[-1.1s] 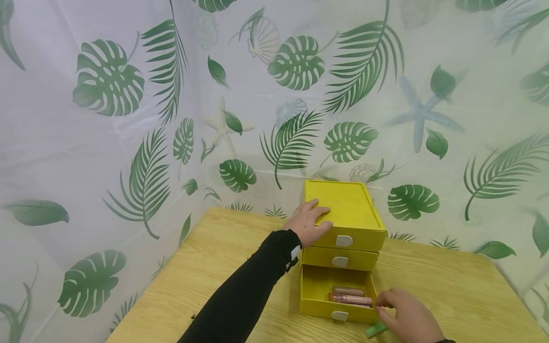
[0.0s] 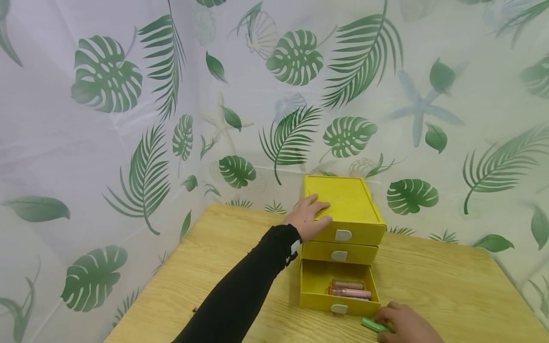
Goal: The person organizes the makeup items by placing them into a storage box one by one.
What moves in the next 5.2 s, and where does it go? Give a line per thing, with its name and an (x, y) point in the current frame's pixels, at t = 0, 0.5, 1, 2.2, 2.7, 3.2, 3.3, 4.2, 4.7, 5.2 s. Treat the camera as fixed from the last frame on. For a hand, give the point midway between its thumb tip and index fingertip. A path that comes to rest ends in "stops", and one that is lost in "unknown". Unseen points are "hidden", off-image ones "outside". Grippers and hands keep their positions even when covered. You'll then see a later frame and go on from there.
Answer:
green lip balm tube: (375, 326) (367, 333) (363, 299) (354, 297) (352, 297) (355, 297) (359, 294) (359, 294) (359, 294) hidden
yellow drawer with white handle: (340, 289) (340, 289) (340, 289) (340, 289) (340, 289) (340, 289) (340, 289) (340, 290) (340, 283) (338, 277)
right hand: (375, 317) (367, 319) (365, 291) (356, 286) (353, 286) (362, 287) (361, 291) (336, 300) (337, 290) (335, 281)

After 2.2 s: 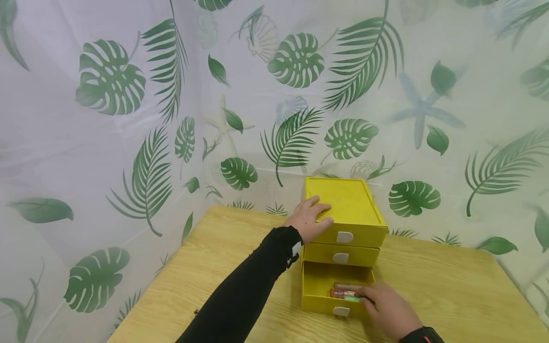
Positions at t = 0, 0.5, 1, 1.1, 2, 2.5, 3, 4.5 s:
yellow drawer with white handle: (341, 292) (341, 292) (341, 292) (341, 292) (341, 292) (341, 285) (339, 279) hidden
right hand: (358, 288) (355, 288) (363, 289) (363, 293) (338, 302) (338, 292) (337, 283) unknown

